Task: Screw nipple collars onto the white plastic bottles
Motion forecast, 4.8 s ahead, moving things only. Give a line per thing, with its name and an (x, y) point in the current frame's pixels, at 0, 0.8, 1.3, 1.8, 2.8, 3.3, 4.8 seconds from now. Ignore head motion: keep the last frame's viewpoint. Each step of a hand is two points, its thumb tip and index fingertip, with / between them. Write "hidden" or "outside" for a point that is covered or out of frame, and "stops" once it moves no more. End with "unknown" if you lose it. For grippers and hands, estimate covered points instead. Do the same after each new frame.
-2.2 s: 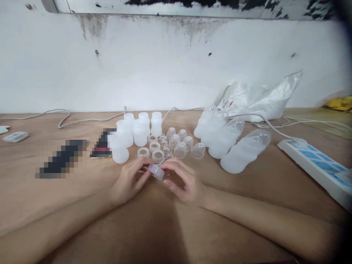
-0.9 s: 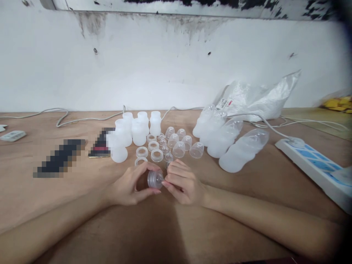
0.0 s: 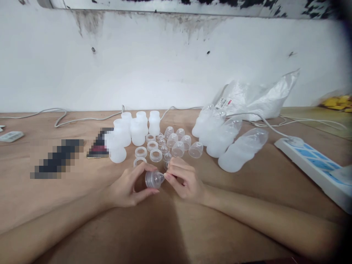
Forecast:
translucent collar with clear nipple: (153, 180) (160, 172) (162, 166) (165, 163) (163, 167) (162, 169) (167, 171)
white plastic bottle: (115, 147) (115, 147) (115, 146) (123, 156) (139, 171) (139, 173) (143, 172)
left hand: (155, 191)/(155, 172) (155, 190)/(155, 166) (124, 149)/(106, 135) (129, 162)/(122, 143) (135, 179)/(143, 160) (135, 180)/(142, 163) (139, 179)/(148, 163)
right hand: (166, 174)/(172, 184) (159, 184)/(159, 165) (163, 174)/(163, 161) (165, 171)/(166, 157) (164, 175)/(160, 161) (165, 175)/(159, 166) (171, 165)/(170, 177)

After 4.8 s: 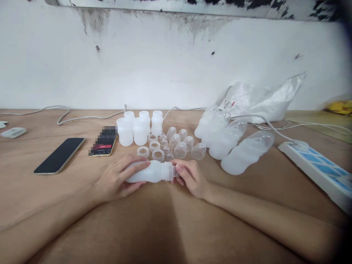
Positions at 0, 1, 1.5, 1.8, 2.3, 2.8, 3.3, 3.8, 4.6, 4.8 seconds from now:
translucent collar with clear nipple: (170, 172) (167, 167) (167, 167) (168, 169) (166, 166) (167, 170) stops
right hand: (175, 165)/(173, 178) (166, 177)/(164, 160) (166, 176)/(164, 157) (164, 177)/(166, 165) (167, 177)/(166, 155) (166, 175)/(168, 166) (165, 179)/(164, 162) (167, 181)/(165, 166) (163, 181)/(164, 164) (163, 180)/(164, 165)

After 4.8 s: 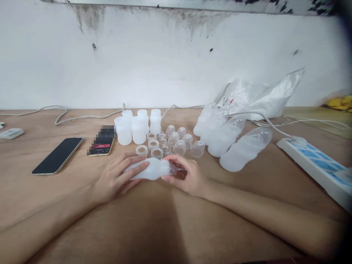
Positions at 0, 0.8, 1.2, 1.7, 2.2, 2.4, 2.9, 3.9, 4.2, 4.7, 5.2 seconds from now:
translucent collar with clear nipple: (167, 168) (169, 172) (160, 156) (160, 155) (159, 154) (161, 157) (166, 162) (168, 163) (169, 166) (170, 167) (172, 166)
white plastic bottle: (145, 169) (147, 173) (138, 162) (138, 161) (137, 160) (139, 162) (144, 165) (145, 166) (145, 168) stops
clear dome cap: (197, 149) (197, 149) (197, 148) (199, 142) (182, 152) (180, 154) (179, 159) (176, 163) (177, 166) (179, 167) (181, 165)
left hand: (140, 177)/(150, 164) (141, 181)/(149, 165) (138, 171)/(140, 152) (137, 170)/(140, 151) (138, 169)/(140, 150) (139, 171)/(139, 153) (141, 175)/(143, 156) (138, 174)/(141, 157) (139, 177)/(141, 159) (140, 178)/(142, 159) (142, 178)/(143, 157)
right hand: (162, 178)/(163, 163) (166, 180)/(167, 163) (195, 148)/(195, 133) (198, 147)/(196, 136) (183, 161)/(183, 149) (183, 163)/(181, 151) (182, 165)/(178, 153) (179, 171)/(175, 155) (180, 174)/(176, 156) stops

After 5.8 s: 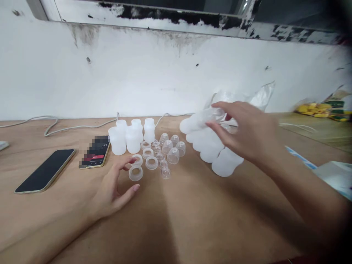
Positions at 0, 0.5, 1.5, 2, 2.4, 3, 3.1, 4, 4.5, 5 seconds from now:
translucent collar with clear nipple: (212, 115) (191, 126) stops
white plastic bottle: (194, 122) (187, 138) stops
clear dome cap: (218, 113) (193, 122) stops
left hand: (134, 182)/(134, 159) (134, 182)/(138, 164) (135, 177)/(139, 164) (139, 183)/(135, 185) (142, 204)/(149, 201) (135, 240)/(154, 192) (135, 240)/(153, 191) (130, 183)/(138, 174) (134, 184)/(134, 178) (139, 176)/(137, 176)
right hand: (211, 122)/(213, 107) (190, 125)/(194, 120) (189, 122)/(195, 115) (164, 185)/(164, 186) (166, 204)/(157, 198) (175, 229)/(153, 194) (174, 226)/(153, 194) (172, 180)/(165, 170) (170, 177)/(167, 174) (166, 180)/(162, 178)

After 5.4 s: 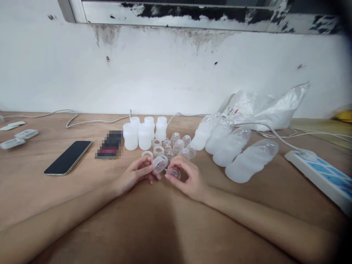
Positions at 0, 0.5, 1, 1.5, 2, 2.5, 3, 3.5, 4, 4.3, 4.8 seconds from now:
translucent collar ring: (159, 164) (159, 162) (162, 164) (159, 168) (156, 171) (158, 171) (157, 169) stops
clear silicone nipple: (173, 174) (167, 168) (165, 168) (160, 169) (158, 171) (160, 172) stops
left hand: (157, 166)/(156, 167) (155, 162)/(158, 162) (158, 167)/(159, 165) (161, 168)/(161, 166) (161, 168)/(160, 169) (164, 178)/(164, 166) (162, 173)/(162, 164) (161, 173)/(159, 164) (158, 171)/(158, 165) (160, 173)/(158, 165) (159, 174)/(159, 163)
right hand: (168, 175)/(170, 173) (166, 179)/(163, 169) (168, 167)/(168, 163) (165, 173)/(165, 165) (164, 172)/(164, 178) (165, 176)/(170, 185) (166, 175)/(171, 186) (167, 177)/(174, 187) (169, 171)/(179, 182) (168, 176)/(175, 186) (166, 173)/(168, 177)

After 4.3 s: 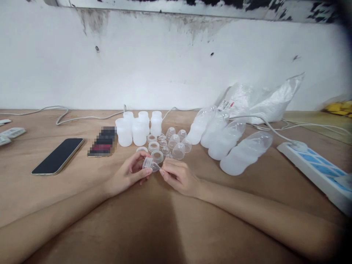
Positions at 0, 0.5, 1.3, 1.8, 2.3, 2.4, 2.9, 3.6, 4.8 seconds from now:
translucent collar ring: (148, 165) (149, 164) (159, 164) (158, 165) (159, 165) (162, 164) (168, 158) (163, 163) (164, 169)
clear silicone nipple: (155, 166) (155, 165) (164, 164) (163, 165) (164, 164) (166, 164) (172, 158) (171, 163) (171, 169)
white plastic bottle: (124, 133) (124, 133) (124, 133) (124, 132) (122, 137) (122, 138) (137, 158) (143, 166) (144, 170)
left hand: (153, 168)/(152, 160) (153, 170)/(153, 158) (143, 164)/(149, 148) (129, 138)/(119, 125) (127, 142)/(119, 133) (128, 143)/(118, 134) (139, 166)/(140, 148) (143, 175)/(146, 158) (142, 178)/(150, 161)
right hand: (162, 171)/(170, 181) (160, 169)/(163, 173) (156, 176)/(160, 158) (156, 175)/(159, 159) (157, 175)/(161, 158) (159, 174)/(162, 157) (166, 167)/(170, 150) (168, 172)/(163, 157) (165, 169)/(170, 169)

